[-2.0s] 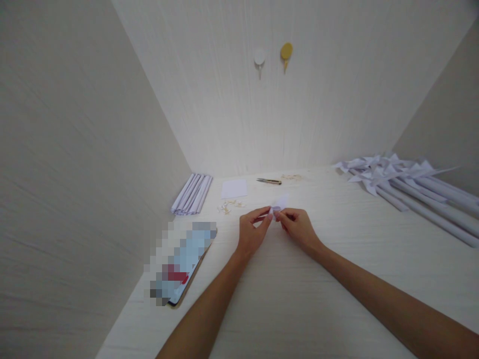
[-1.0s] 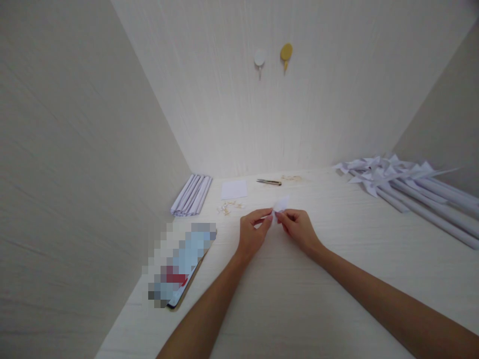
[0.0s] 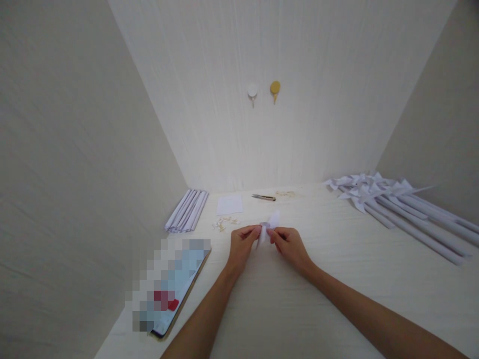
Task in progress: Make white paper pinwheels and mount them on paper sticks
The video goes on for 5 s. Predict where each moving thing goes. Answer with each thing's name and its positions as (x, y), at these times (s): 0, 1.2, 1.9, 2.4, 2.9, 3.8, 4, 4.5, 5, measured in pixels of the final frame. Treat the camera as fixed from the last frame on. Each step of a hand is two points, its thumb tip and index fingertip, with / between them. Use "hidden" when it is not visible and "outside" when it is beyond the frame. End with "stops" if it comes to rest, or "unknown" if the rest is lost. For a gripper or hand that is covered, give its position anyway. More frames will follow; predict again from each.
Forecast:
white paper pinwheel head: (267, 226) (267, 230) (267, 232) (266, 232) (265, 230) (269, 236) (270, 237) (265, 233) (265, 235)
left hand: (262, 229)/(264, 227) (266, 235)/(265, 237) (266, 236)/(266, 237) (273, 239)/(276, 244) (266, 236)/(267, 233) (267, 237)/(268, 239) (269, 239)/(271, 241) (266, 235)/(267, 236) (268, 239)/(271, 240)
right hand: (269, 231)/(273, 245) (269, 233)/(279, 248) (269, 234)/(278, 249) (270, 232)/(275, 248) (269, 231)/(281, 244) (270, 228)/(273, 245) (269, 230)/(273, 248) (272, 228)/(275, 232) (269, 235)/(272, 238)

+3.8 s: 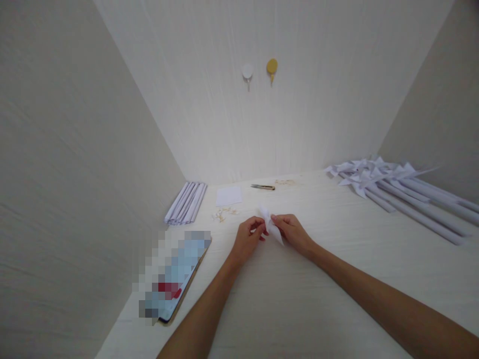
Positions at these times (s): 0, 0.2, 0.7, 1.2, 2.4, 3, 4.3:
white paper pinwheel head: (269, 224) (270, 226) (265, 221) (265, 224) (268, 224) (270, 227) (281, 211)
right hand: (270, 216)/(273, 233) (269, 218)/(273, 235) (272, 217)/(275, 220) (269, 224)/(272, 226) (270, 228)/(267, 222) (271, 231)/(266, 224) (277, 213)/(278, 214)

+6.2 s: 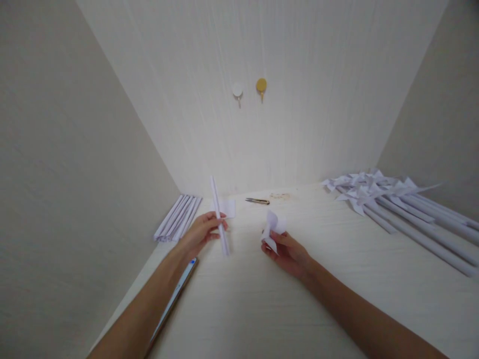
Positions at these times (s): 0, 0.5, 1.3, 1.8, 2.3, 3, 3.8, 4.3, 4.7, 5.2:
white paper pinwheel head: (272, 229) (272, 232) (270, 237) (263, 236) (262, 238) (263, 235) (208, 221) (251, 181) (311, 185) (318, 185)
rolled white paper stick: (220, 216) (248, 282) (247, 302) (246, 300) (246, 299) (254, 299) (237, 251) (275, 215) (343, 212) (344, 208)
left hand: (222, 218)/(224, 218) (239, 239)/(247, 239) (266, 272)/(257, 263) (266, 272)/(256, 263) (266, 273)/(257, 263) (262, 263)/(261, 270) (223, 236)/(225, 237) (223, 237)/(232, 241) (231, 240)/(235, 244) (236, 244)/(237, 246)
right hand: (269, 234)/(269, 229) (269, 235)/(268, 234) (265, 240)/(264, 239) (259, 241)/(257, 237) (257, 242)/(254, 242) (262, 236)/(257, 237) (244, 263)/(255, 261) (287, 229)/(289, 225) (352, 221)/(350, 222) (354, 215)/(345, 209)

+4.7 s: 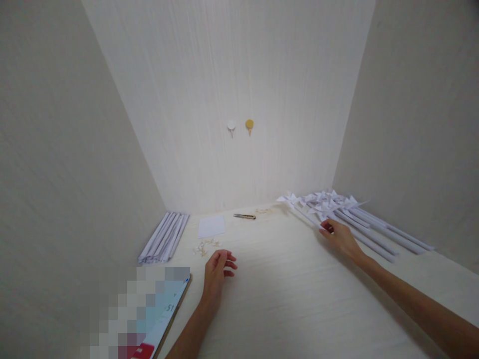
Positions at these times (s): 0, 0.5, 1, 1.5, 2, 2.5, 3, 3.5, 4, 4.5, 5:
rolled white paper stick: hidden hidden hidden hidden hidden (175, 226) (188, 220) (175, 228) hidden hidden hidden
left hand: (228, 252)/(231, 256) (232, 255)/(232, 258) (234, 256)/(233, 258) (236, 257)/(234, 262) (237, 257)/(236, 265) (174, 236)/(174, 239) (183, 231)/(180, 232) (171, 237)/(170, 237) (198, 228)/(201, 227) (221, 231)/(218, 221) (220, 230)/(216, 219)
right hand: (321, 229)/(320, 230) (322, 225)/(316, 221) (326, 225)/(320, 220) (283, 232)/(283, 235) (254, 255)/(259, 258) (254, 258)/(257, 261) (255, 259)/(258, 261) (254, 260)/(257, 263) stops

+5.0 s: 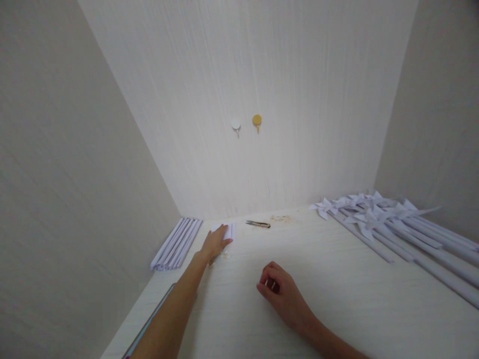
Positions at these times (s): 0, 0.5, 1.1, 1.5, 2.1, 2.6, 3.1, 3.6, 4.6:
white paper square: (227, 231) (227, 231) (227, 229) (227, 228) (230, 224) (252, 271) (248, 271) (255, 294) (256, 269)
left hand: (230, 239)/(227, 226) (229, 238)/(223, 225) (229, 235)/(222, 223) (229, 235)/(224, 222) (230, 218)/(228, 215) (239, 266)/(251, 265) (217, 269)/(237, 264) (239, 268)/(240, 285) (246, 277)/(240, 288)
right hand: (260, 285)/(263, 291) (261, 286)/(263, 290) (262, 286)/(263, 290) (261, 286)/(262, 290) (262, 282)/(264, 287) (266, 270)/(273, 284) (262, 271)/(269, 285) (270, 285)/(265, 259) (271, 284)/(269, 268)

